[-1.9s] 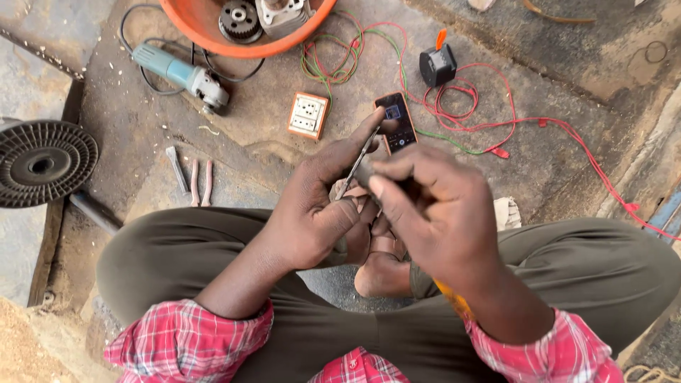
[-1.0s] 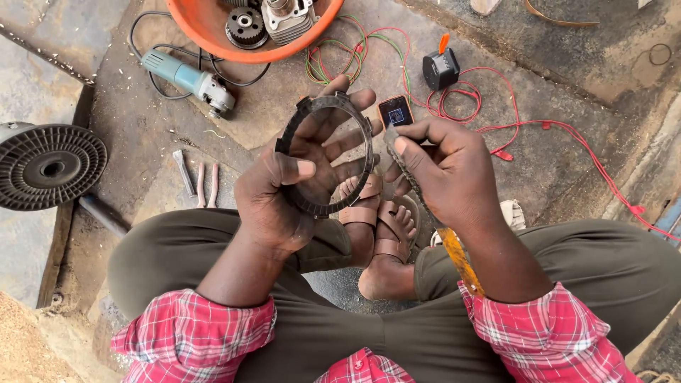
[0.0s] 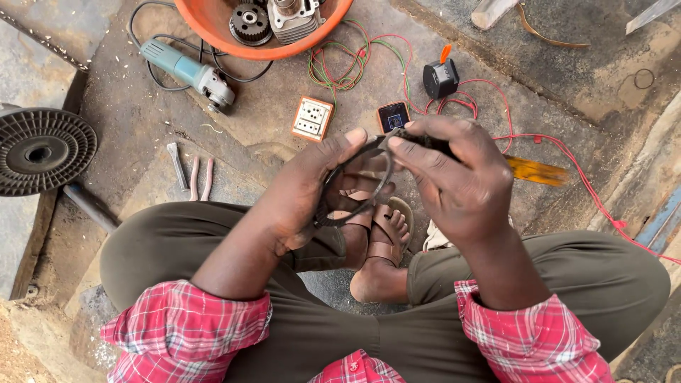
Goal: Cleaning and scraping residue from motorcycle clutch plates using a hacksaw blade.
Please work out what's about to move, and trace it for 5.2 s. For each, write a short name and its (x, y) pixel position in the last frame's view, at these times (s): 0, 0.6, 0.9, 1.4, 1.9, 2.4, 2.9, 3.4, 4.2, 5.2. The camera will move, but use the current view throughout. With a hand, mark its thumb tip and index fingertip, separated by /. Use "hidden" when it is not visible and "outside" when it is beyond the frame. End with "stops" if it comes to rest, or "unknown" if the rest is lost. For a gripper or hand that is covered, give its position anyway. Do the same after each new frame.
black ring-shaped clutch plate: (353, 179) (358, 182) (351, 180) (347, 179) (347, 174) (352, 174) (345, 168) (353, 176) (351, 171) (367, 184)
left hand: (351, 131)/(386, 154) (348, 126)/(394, 152) (336, 119)/(392, 143) (336, 121)/(391, 138) (333, 118)/(386, 131) (331, 116)/(385, 131) (323, 110)/(387, 116) (337, 122)/(396, 127) (330, 117)/(396, 119) (347, 129)/(406, 141)
right hand: (397, 157)/(394, 140) (404, 152)/(395, 138) (404, 156)/(395, 145) (400, 155)/(396, 145) (402, 156)/(395, 141) (404, 153)/(399, 140) (401, 154)/(399, 139) (400, 154)/(400, 139) (406, 149)/(406, 142) (405, 145)/(404, 134)

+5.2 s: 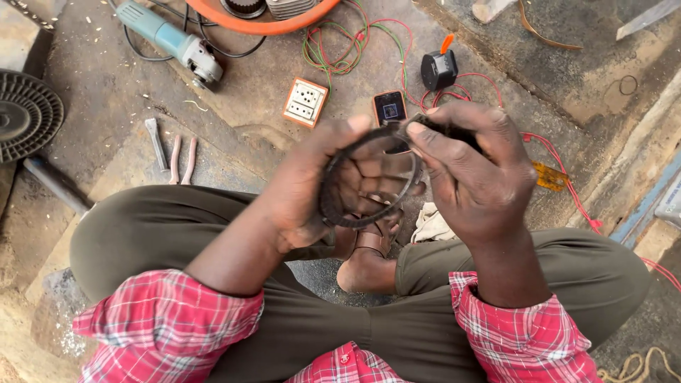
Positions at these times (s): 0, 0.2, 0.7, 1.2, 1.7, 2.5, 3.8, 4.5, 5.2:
black ring-shaped clutch plate: (369, 176) (359, 163) (353, 159) (360, 167) (366, 174) (373, 179) (360, 173) (360, 176) (365, 178)
left hand: (353, 116)/(410, 132) (340, 103)/(403, 107) (334, 96)/(399, 99) (350, 107)/(405, 115) (352, 114)/(401, 129) (361, 124)/(411, 137) (348, 117)/(406, 126) (350, 119)/(406, 138) (353, 122)/(408, 145)

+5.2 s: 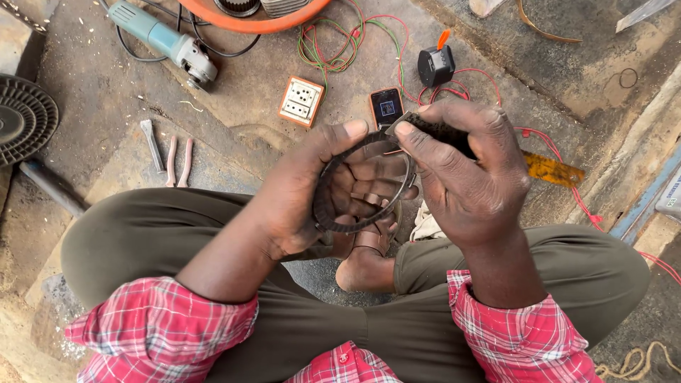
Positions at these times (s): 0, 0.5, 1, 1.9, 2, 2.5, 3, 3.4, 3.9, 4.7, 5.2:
black ring-shaped clutch plate: (363, 180) (362, 177) (353, 170) (357, 172) (341, 163) (354, 171) (349, 169) (344, 161) (352, 167) (338, 161) (330, 163)
left hand: (350, 123)/(407, 146) (348, 125)/(399, 136) (344, 126)/(375, 148) (348, 124)/(380, 138) (324, 112)/(379, 116) (339, 121)/(380, 132) (339, 122)/(376, 141) (324, 108)/(381, 105) (336, 117)/(390, 120) (307, 107)/(376, 111) (321, 98)/(382, 109)
right hand: (404, 137)/(401, 126) (404, 147)/(394, 136) (399, 149)/(390, 135) (398, 145)/(388, 133) (412, 141)/(394, 131) (398, 141)/(391, 133) (393, 143)/(389, 134) (407, 141)/(396, 129) (397, 138)/(401, 122) (408, 143)/(399, 130) (410, 142)/(398, 133)

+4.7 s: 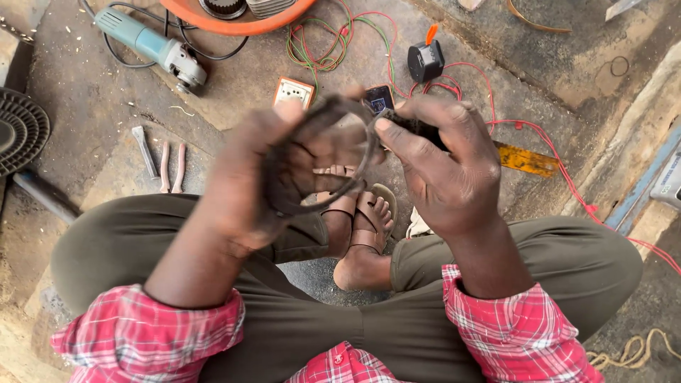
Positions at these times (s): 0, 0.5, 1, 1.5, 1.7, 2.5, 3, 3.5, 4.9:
black ring-shaped clutch plate: (320, 155) (314, 158) (337, 164) (327, 165) (314, 156) (336, 161) (344, 168) (310, 144) (313, 154)
left hand: (285, 100)/(358, 103) (300, 91)/(364, 100) (314, 108)/(380, 106) (298, 107)/(369, 108) (289, 91)/(361, 95) (313, 108)/(376, 103) (304, 147)/(347, 159) (307, 109)/(374, 105) (279, 84)/(360, 88)

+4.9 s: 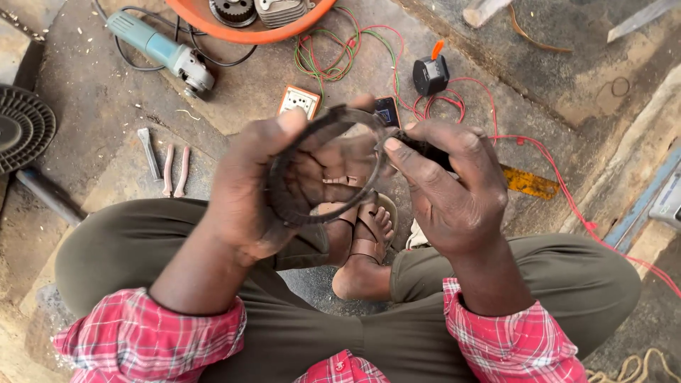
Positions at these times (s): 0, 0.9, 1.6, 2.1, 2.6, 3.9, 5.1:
black ring-shaped clutch plate: (327, 166) (328, 173) (359, 187) (339, 181) (328, 171) (331, 170) (335, 180)
yellow and black hacksaw blade: (475, 166) (470, 164) (477, 165) (472, 169) (468, 167) (464, 174) (476, 163)
left hand: (298, 99)/(373, 102) (307, 104)/(377, 113) (341, 138)/(394, 155) (317, 127)/(379, 129) (294, 118)/(368, 112) (297, 117)/(358, 120) (313, 128)/(375, 128)
right hand: (408, 152)/(392, 141) (391, 157)/(388, 147) (402, 154)/(395, 143) (406, 160)/(393, 148) (397, 158)/(387, 146) stops

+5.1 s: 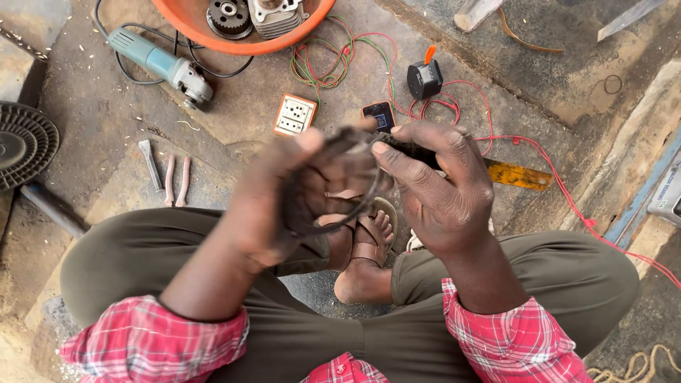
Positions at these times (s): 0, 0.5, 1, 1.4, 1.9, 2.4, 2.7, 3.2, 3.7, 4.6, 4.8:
black ring-shaped clutch plate: (331, 182) (333, 184) (332, 173) (331, 171) (326, 163) (331, 167) (318, 163) (341, 173) (329, 162) (342, 169) (324, 158)
yellow and black hacksaw blade: (466, 163) (463, 169) (446, 162) (442, 167) (448, 166) (442, 168) (439, 174) (443, 167) (445, 165) (436, 168) (433, 172)
left hand: (308, 132)/(369, 131) (307, 132)/(375, 130) (312, 114)/(377, 115) (308, 120)/(371, 112) (283, 114)/(358, 114) (304, 118)/(364, 117) (277, 115)/(346, 99) (306, 128)/(373, 114) (284, 119)/(355, 102) (300, 127)/(363, 120) (282, 120)/(347, 104)
right hand: (387, 159)/(379, 147) (391, 163)/(382, 148) (381, 146)/(382, 137) (376, 150)/(382, 146) (385, 146)/(386, 141) (392, 149)/(386, 142) (382, 156)/(376, 139) (381, 142)/(382, 134) (402, 143)/(384, 129) (384, 140)/(383, 125) (376, 145)/(377, 129)

